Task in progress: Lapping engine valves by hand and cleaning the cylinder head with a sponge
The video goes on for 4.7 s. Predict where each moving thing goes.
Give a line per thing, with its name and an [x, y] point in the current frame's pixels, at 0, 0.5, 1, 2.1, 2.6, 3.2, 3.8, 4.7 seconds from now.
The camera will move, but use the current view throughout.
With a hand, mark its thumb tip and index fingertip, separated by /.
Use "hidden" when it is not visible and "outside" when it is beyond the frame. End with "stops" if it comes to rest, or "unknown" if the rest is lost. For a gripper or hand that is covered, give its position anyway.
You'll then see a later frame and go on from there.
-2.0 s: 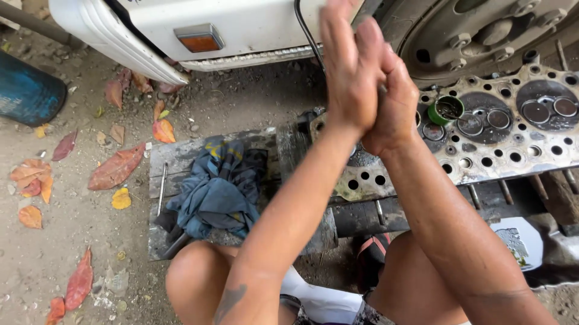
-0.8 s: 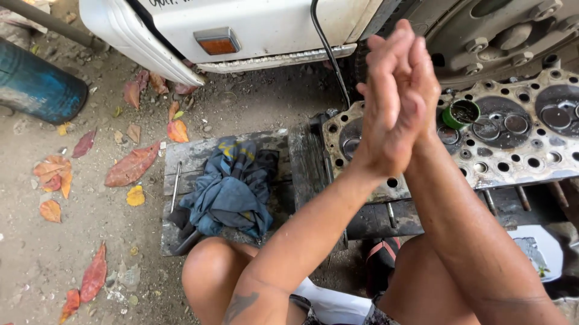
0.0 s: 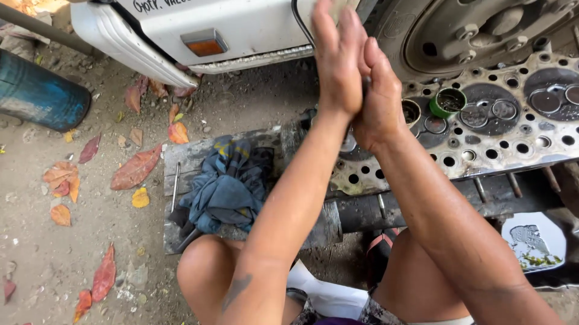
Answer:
black suction-cup valve lapping stick: [361, 97] [355, 111] [349, 124] [359, 104] [357, 108] [354, 102] [354, 105] [359, 99]
steel engine valve: [347, 143] [342, 151] [338, 159] [338, 150] [336, 152] [335, 150] [335, 150] hidden
left hand: [380, 68]/[368, 26] [375, 79]/[367, 31] [330, 90]/[314, 43] [256, 117]/[239, 94] [258, 115]/[240, 91] [259, 116]/[241, 92] [325, 154]/[320, 131] [345, 135]/[344, 128]
right hand: [377, 51]/[348, 30] [379, 58]/[353, 41] [379, 97]/[361, 70] [339, 135]/[350, 134] [338, 134]/[339, 131] [339, 132]/[344, 128] [342, 131]/[343, 125] [349, 158]/[356, 129]

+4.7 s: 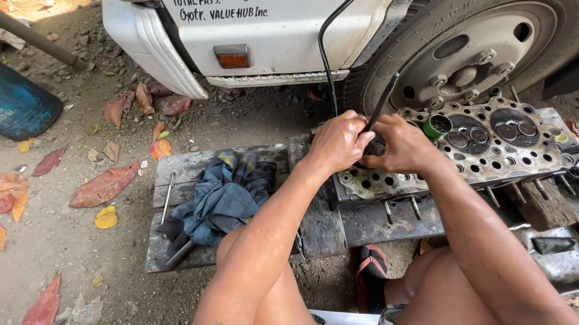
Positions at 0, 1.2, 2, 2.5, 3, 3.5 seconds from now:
black suction-cup valve lapping stick: [379, 107] [379, 105] [356, 147] [375, 179] [332, 120] [233, 94]
steel engine valve: hidden hidden [397, 97] [361, 53] [345, 20] [215, 25]
left hand: [368, 136]/[364, 132] [376, 132]/[370, 127] [370, 120]/[381, 99] [383, 161]/[386, 158] [339, 122]/[342, 114] [241, 104]/[247, 91]
right hand: [366, 160]/[371, 136] [359, 129]/[376, 130] [383, 107]/[397, 77] [381, 114]/[378, 90] [479, 124]/[426, 94] [292, 208]/[285, 173]

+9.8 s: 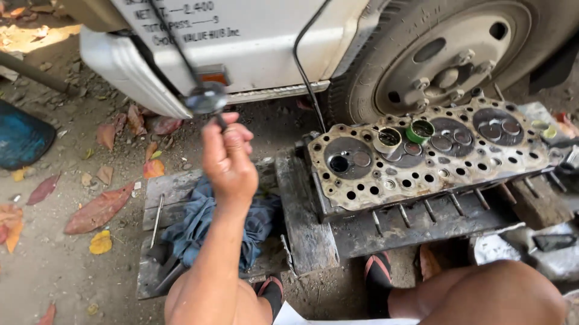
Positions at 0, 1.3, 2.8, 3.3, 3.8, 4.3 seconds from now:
black suction-cup valve lapping stick: [222, 125] [221, 124] [230, 121] [237, 121] [232, 121] [227, 119]
steel engine valve: [191, 70] [195, 58] [203, 64] [208, 65] [201, 64] [198, 65]
dirty yellow-green sponge: hidden [341, 160] [360, 183] [354, 172] [335, 156] [341, 181]
left hand: [227, 128]/[236, 116] [225, 133]/[234, 117] [236, 130]/[245, 118] [242, 128]/[252, 118] [237, 129]/[246, 118] [231, 128]/[241, 116]
right hand: [545, 159]/[558, 126] [359, 176]/[356, 170] [387, 176]/[371, 179] [355, 186]/[363, 161] [340, 166]/[339, 152] [349, 180]/[340, 185]

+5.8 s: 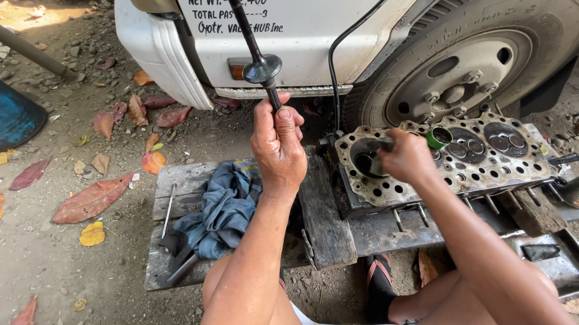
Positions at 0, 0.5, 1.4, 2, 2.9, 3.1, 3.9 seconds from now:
black suction-cup valve lapping stick: [274, 99] [283, 100] [297, 98] [316, 115] [319, 117] [326, 116] [357, 132]
steel engine valve: [251, 42] [259, 41] [275, 38] [282, 45] [282, 62] [288, 56] [364, 77]
dirty yellow-green sponge: [381, 155] [355, 153] [442, 132] [414, 129] [465, 115] [462, 115] [428, 120]
left hand: [281, 109]/[289, 98] [288, 108]/[296, 97] [305, 106]/[312, 96] [325, 122]/[330, 115] [327, 124]/[328, 120] [334, 122]/[335, 118] [363, 142]/[367, 135]
right hand: [373, 155]/[380, 139] [358, 163]/[355, 151] [436, 140]/[437, 125] [409, 130]/[421, 117] [466, 111]/[477, 103] [467, 111]/[477, 102] [446, 132]/[440, 112]

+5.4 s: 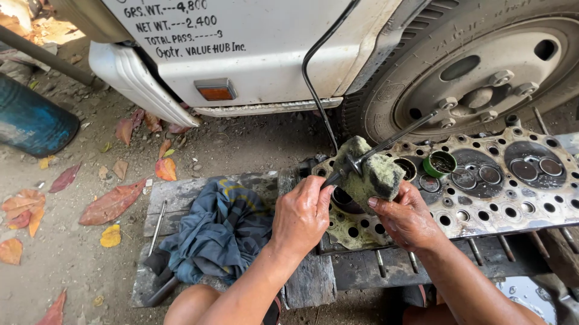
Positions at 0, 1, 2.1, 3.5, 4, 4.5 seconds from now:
black suction-cup valve lapping stick: [329, 181] [325, 178] [293, 190] [321, 193] [330, 199] [334, 204]
steel engine valve: [387, 144] [382, 146] [376, 155] [364, 143] [356, 133] [368, 135]
dirty yellow-green sponge: [369, 176] [367, 176] [366, 184] [398, 166] stops
left hand: [325, 184]/[326, 184] [326, 183]/[320, 186] [321, 182]/[312, 182] [322, 189]/[326, 194] [328, 195]/[342, 205] [333, 197]/[349, 202]
right hand: [371, 205]/[366, 183] [358, 205]/[361, 171] [361, 212]/[363, 182] [398, 192]/[406, 156] [408, 194]/[394, 154] [416, 192]/[389, 157]

